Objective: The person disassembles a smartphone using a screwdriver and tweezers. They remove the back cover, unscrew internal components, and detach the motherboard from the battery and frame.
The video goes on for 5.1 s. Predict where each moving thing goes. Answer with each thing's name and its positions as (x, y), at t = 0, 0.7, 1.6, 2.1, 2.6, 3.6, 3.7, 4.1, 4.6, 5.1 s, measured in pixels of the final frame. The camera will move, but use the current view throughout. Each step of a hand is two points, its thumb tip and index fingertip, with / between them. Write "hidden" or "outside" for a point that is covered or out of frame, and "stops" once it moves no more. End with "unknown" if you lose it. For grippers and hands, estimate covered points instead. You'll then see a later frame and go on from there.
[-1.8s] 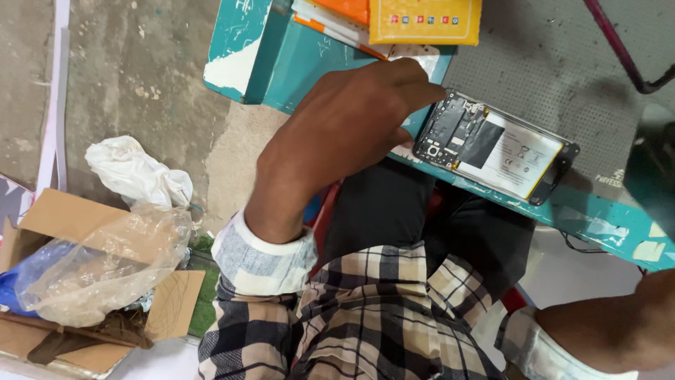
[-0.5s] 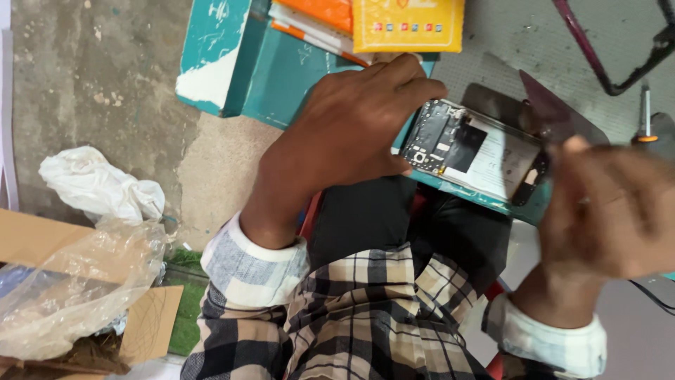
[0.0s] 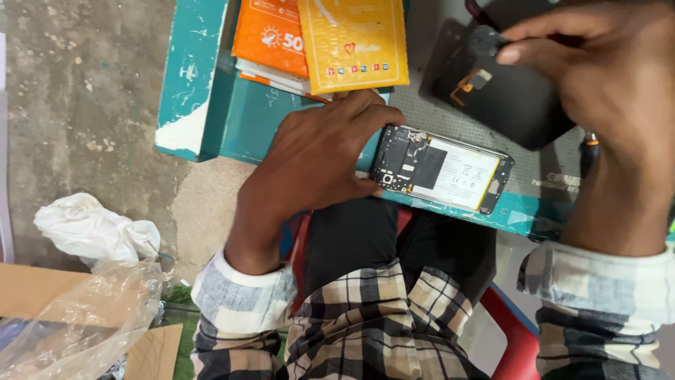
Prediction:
opened smartphone with exposed battery: (442, 169) (429, 155) (429, 159) (424, 158) (418, 157) (429, 165) (429, 166) (426, 162) (436, 166) (447, 168)
black phone back cover: (504, 90) (459, 72) stops
black and orange screwdriver: (590, 150) (590, 150) (590, 150) (590, 150) (590, 150) (590, 150) (590, 150) (590, 150) (590, 150) (613, 136)
tiny silver metal bracket: (419, 137) (419, 137) (419, 137) (419, 137) (417, 131) (428, 119) stops
right hand: (505, 49)/(512, 40) (417, 191)/(437, 120) (415, 171)/(436, 129) (431, 133)/(434, 120) (424, 130)/(430, 120) (437, 118)/(439, 108) (441, 118)/(442, 107) (412, 194)/(431, 140) (457, 202)/(493, 154) (601, 172)/(598, 180)

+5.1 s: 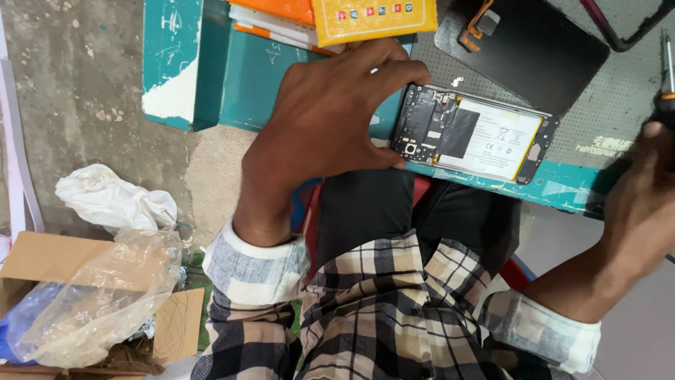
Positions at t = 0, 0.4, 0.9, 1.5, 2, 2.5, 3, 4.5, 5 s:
opened smartphone with exposed battery: (475, 134) (467, 133) (466, 128) (457, 126) (454, 126) (451, 124) (465, 126) (485, 121) (442, 114)
black and orange screwdriver: (668, 97) (601, 178) (533, 164) (505, 210) (494, 208) (460, 211) (418, 189) (449, 151) (448, 151)
left hand: (395, 158)/(421, 78) (388, 154)/(416, 75) (385, 149)/(410, 78) (384, 152)/(405, 79) (383, 152)/(403, 79) (385, 149)/(402, 74) (382, 150)/(408, 74) (396, 142)/(421, 69) (386, 143)/(413, 79)
right hand: (648, 140)/(642, 148) (629, 189)/(611, 183) (565, 180)/(566, 149) (460, 200)/(580, 248) (458, 200)/(600, 243) (421, 193)/(453, 173) (470, 224)/(413, 165) (393, 188)/(410, 181) (425, 158)/(482, 146)

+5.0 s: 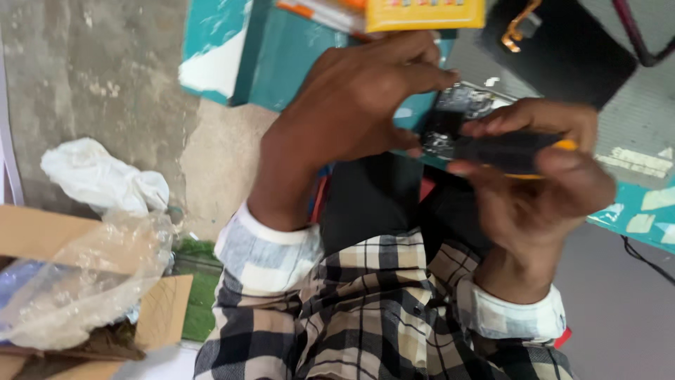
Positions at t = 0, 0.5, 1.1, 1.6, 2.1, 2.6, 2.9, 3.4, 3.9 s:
opened smartphone with exposed battery: (475, 116) (468, 118) (468, 119) (476, 110) (517, 125) (515, 117) (509, 125) (507, 127) (519, 124)
black and orange screwdriver: (506, 151) (491, 152) (516, 135) (514, 124) outside (624, 166) (599, 184) (572, 199) (607, 177)
left hand: (411, 142)/(451, 78) (410, 136)/(442, 83) (415, 124)/(444, 76) (414, 106)/(458, 57) (445, 154)/(463, 65) (459, 137)/(466, 55) (455, 139)/(458, 65) (458, 141)/(464, 66) (477, 131)/(481, 69)
right hand: (458, 158)/(538, 148) (461, 152)/(546, 143) (473, 147)/(573, 146) (469, 133)/(573, 130) (615, 171)/outside (608, 152)/(631, 159) (590, 177)/(607, 179) (516, 181)/(586, 185) (544, 173)/(619, 163)

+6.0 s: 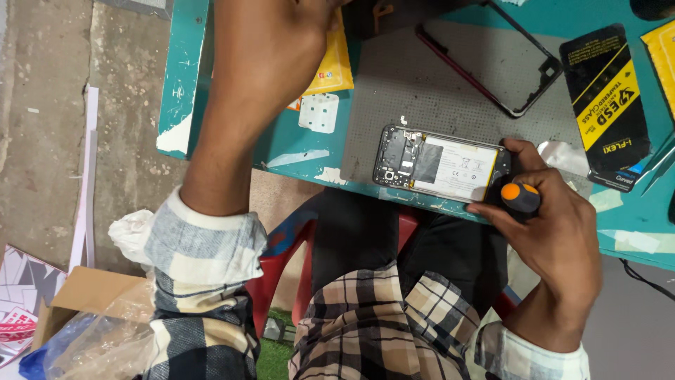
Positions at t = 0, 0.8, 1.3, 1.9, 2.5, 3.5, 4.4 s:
opened smartphone with exposed battery: (443, 166) (442, 166) (442, 166) (442, 166) (442, 159) (448, 155) (448, 152)
black and orange screwdriver: (519, 196) (562, 202) (629, 223) (634, 174) (567, 141) (542, 171) (512, 204)
right hand: (474, 205)/(519, 185) (504, 206)/(553, 193) (616, 231)/(615, 225) outside/(643, 169) (570, 141)/(570, 138) (499, 174)/(632, 188) (579, 228)/(558, 180)

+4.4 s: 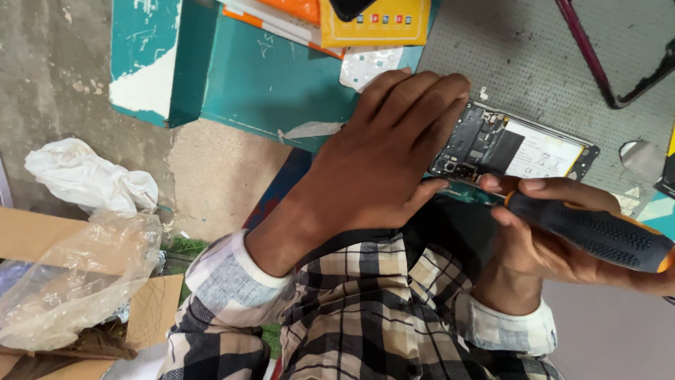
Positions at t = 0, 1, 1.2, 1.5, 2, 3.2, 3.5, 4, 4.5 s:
opened smartphone with exposed battery: (515, 152) (509, 145) (504, 150) (500, 145) (495, 142) (495, 141) (495, 144) (492, 138) (490, 137)
black and orange screwdriver: (570, 224) (534, 220) (515, 220) (515, 208) (505, 196) (497, 183) (509, 201) (519, 183) (506, 190)
left hand: (444, 188)/(458, 94) (436, 186)/(448, 103) (430, 178)/(447, 105) (428, 176)/(440, 106) (437, 184)/(442, 106) (434, 181)/(463, 101) (439, 181)/(463, 100) (439, 181)/(463, 99) (435, 180)/(462, 106)
right hand: (642, 265)/(648, 215) (555, 243)/(510, 173) (449, 211)/(556, 203) (464, 193)/(558, 209) (448, 190)/(552, 211) (450, 197)/(527, 188) (456, 212)/(544, 198) (459, 204)/(556, 189) (467, 200)/(543, 192)

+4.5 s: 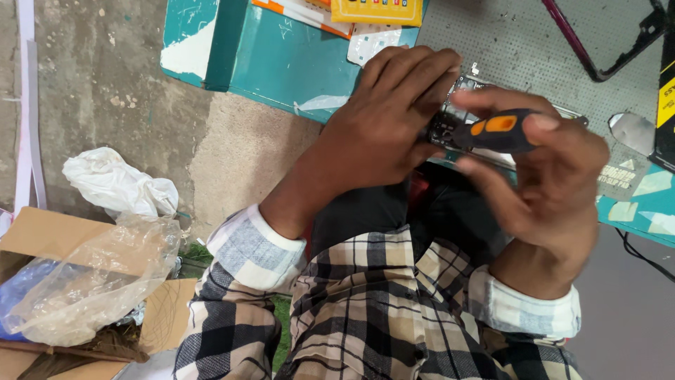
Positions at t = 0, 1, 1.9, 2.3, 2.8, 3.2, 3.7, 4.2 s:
opened smartphone with exposed battery: (485, 116) (490, 118) (504, 133) stops
black and orange screwdriver: (494, 131) (507, 132) (627, 146) (657, 156) (665, 153) outside outside (651, 146)
left hand: (436, 153)/(455, 76) (425, 147)/(428, 144) (430, 147)/(422, 151) (420, 132)/(409, 133) (425, 134)/(422, 123) (450, 84)/(451, 66) (458, 50)/(448, 38) (459, 48)/(451, 41)
right hand: (463, 157)/(519, 113) (467, 148)/(538, 118) (548, 135)/outside (624, 153)/(658, 146) (636, 150)/(669, 141) (652, 148)/(666, 155) (649, 150)/(663, 156) (623, 168)/(642, 183)

